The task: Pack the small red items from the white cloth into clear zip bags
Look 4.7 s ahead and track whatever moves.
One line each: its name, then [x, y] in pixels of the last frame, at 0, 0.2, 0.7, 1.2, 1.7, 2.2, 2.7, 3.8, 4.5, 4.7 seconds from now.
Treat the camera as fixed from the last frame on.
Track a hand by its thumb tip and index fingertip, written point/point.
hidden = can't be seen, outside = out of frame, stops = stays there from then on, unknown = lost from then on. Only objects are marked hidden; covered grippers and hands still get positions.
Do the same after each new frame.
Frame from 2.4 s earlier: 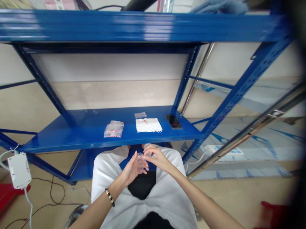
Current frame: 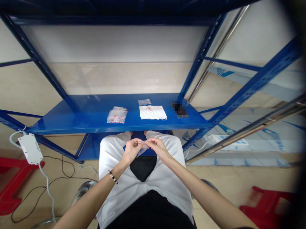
clear zip bag: [142, 147] [142, 149] [145, 147] [142, 148] [145, 143] [119, 116] stops
left hand: [145, 142]/[145, 144] [144, 142]/[144, 144] [143, 139]/[143, 143] [145, 142]/[145, 145] [147, 146]/[147, 145] [121, 116]/[118, 112] [114, 113]/[114, 105] [134, 146]/[134, 150] [141, 150]/[138, 153] [140, 148]/[137, 151]
right hand: [145, 141]/[145, 144] [144, 143]/[144, 143] [149, 139]/[149, 141] [145, 144]/[147, 147] [148, 144]/[153, 146] [156, 133]/[154, 131] [158, 135]/[154, 131] [159, 137]/[152, 132] [149, 99]/[152, 100] [149, 99]/[150, 99]

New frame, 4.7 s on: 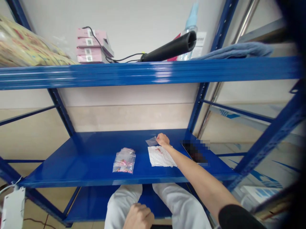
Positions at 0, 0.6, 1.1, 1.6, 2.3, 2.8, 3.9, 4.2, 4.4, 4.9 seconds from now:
clear zip bag: [152, 142] [156, 200] [161, 219] outside [157, 221] hidden hidden [144, 207] [143, 204] [153, 219]
small red item: hidden hidden hidden hidden hidden hidden [164, 152] [161, 151] [160, 152] [159, 216]
left hand: [153, 219]/[149, 224] [150, 198]/[155, 201] [167, 228]/outside outside/[170, 222] [161, 227]/[163, 213] outside/[161, 222] [154, 211]/[153, 213] [152, 205]/[151, 203] [152, 205]/[151, 200] [159, 224]/[159, 222]
right hand: [156, 139]/[157, 139] [169, 201]/[168, 202] [167, 217]/[163, 220] [167, 221]/[161, 222] [166, 228]/[154, 226] outside [165, 154]/[163, 153] [159, 153]/[161, 154] [160, 151]/[160, 152] [160, 215]/[159, 214]

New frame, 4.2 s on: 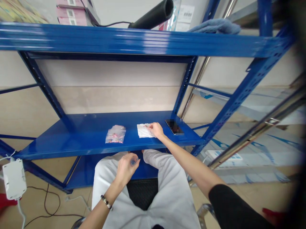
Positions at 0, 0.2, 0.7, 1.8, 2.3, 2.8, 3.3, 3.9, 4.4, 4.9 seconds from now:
clear zip bag: [133, 162] [132, 161] [139, 170] [137, 180] [133, 177] [136, 179] [138, 174] [138, 175] [134, 174] [134, 173]
small red item: [149, 127] [148, 126] [143, 165] hidden hidden hidden hidden hidden hidden hidden
small red item: hidden hidden hidden hidden [147, 125] [148, 126] [144, 167] hidden hidden hidden
left hand: [138, 160]/[138, 159] [139, 160]/[138, 157] [143, 171]/[144, 170] [146, 167]/[145, 166] [139, 162]/[137, 161] [144, 163]/[143, 162] [150, 178]/[149, 175] [141, 162]/[143, 160] [139, 158]/[140, 158] [141, 158]/[141, 159]
right hand: [147, 128]/[148, 128] [148, 126]/[148, 127] [144, 163]/[144, 164] [148, 157]/[143, 155] [148, 126]/[148, 127] [148, 126]/[148, 127] [145, 167]/[144, 167] [153, 156]/[149, 157] [154, 124]/[152, 125] [145, 125]/[145, 125]

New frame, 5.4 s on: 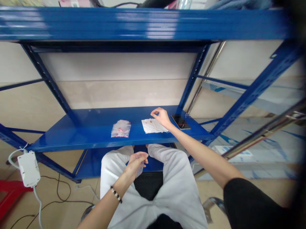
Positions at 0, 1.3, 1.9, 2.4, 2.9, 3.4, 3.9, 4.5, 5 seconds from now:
clear zip bag: [139, 169] [148, 176] [142, 168] [142, 166] [147, 175] [150, 185] [152, 181] [141, 164] [145, 159]
small red item: [152, 115] [151, 156] hidden hidden hidden hidden hidden hidden hidden
small red item: hidden [149, 121] [149, 121] [147, 118] [154, 153] [153, 162] [154, 161] hidden hidden
left hand: [148, 155]/[148, 155] [154, 163]/[155, 159] [148, 156]/[149, 152] [144, 152]/[147, 147] [156, 167]/[157, 163] [163, 178]/[162, 176] [161, 172]/[161, 169] [140, 151]/[140, 148] [149, 156]/[150, 150]
right hand: [152, 114]/[151, 115] [154, 153]/[151, 155] [150, 120]/[149, 121] [147, 118]/[145, 120] [153, 154]/[154, 150] [154, 161]/[153, 161] [154, 160]/[154, 165] [151, 163]/[149, 168] [153, 160]/[152, 162]

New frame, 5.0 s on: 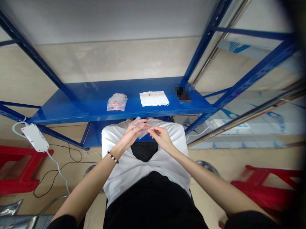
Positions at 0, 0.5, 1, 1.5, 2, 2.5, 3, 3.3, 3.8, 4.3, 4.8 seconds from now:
clear zip bag: [140, 130] [140, 136] [140, 135] [138, 133] [141, 134] [144, 137] [146, 145] [149, 131] [149, 134] [147, 134] [146, 136]
small red item: [148, 94] [148, 94] [148, 94] [149, 92] [143, 129] [149, 129] hidden hidden hidden hidden hidden
left hand: [144, 126]/[147, 121] [146, 127]/[149, 124] [150, 129]/[151, 130] [146, 126]/[148, 127] [151, 137]/[148, 136] [153, 140]/[153, 139] [152, 140]/[154, 137] [153, 137]/[154, 138] [150, 131]/[150, 131] [146, 128]/[148, 131] [147, 128]/[147, 132]
right hand: [148, 131]/[147, 133] [145, 134]/[145, 138] [153, 92]/[152, 94] [150, 95]/[150, 95] [144, 129]/[143, 129] [151, 130]/[149, 129] [148, 132]/[148, 133] [153, 126]/[155, 123] [152, 128]/[155, 126] [149, 130]/[149, 131] [148, 130]/[148, 132]

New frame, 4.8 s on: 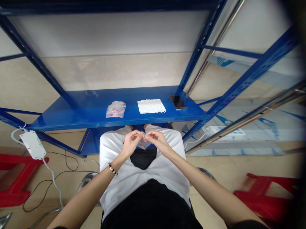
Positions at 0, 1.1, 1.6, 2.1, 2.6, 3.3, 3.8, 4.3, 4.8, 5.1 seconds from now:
left hand: [144, 134]/[144, 137] [139, 130]/[141, 132] [140, 131]/[142, 134] [138, 130]/[140, 133] [141, 131]/[142, 134] [142, 133]/[142, 135] [143, 133]/[143, 135] [142, 132]/[142, 135] stops
right hand: [145, 136]/[145, 138] [149, 133]/[149, 134] [151, 131]/[149, 135] [150, 131]/[150, 132] [147, 134]/[146, 135] [147, 134]/[146, 136] [147, 134]/[146, 136] [164, 117]/[163, 116] [174, 96]/[184, 91] [172, 99]/[182, 92]

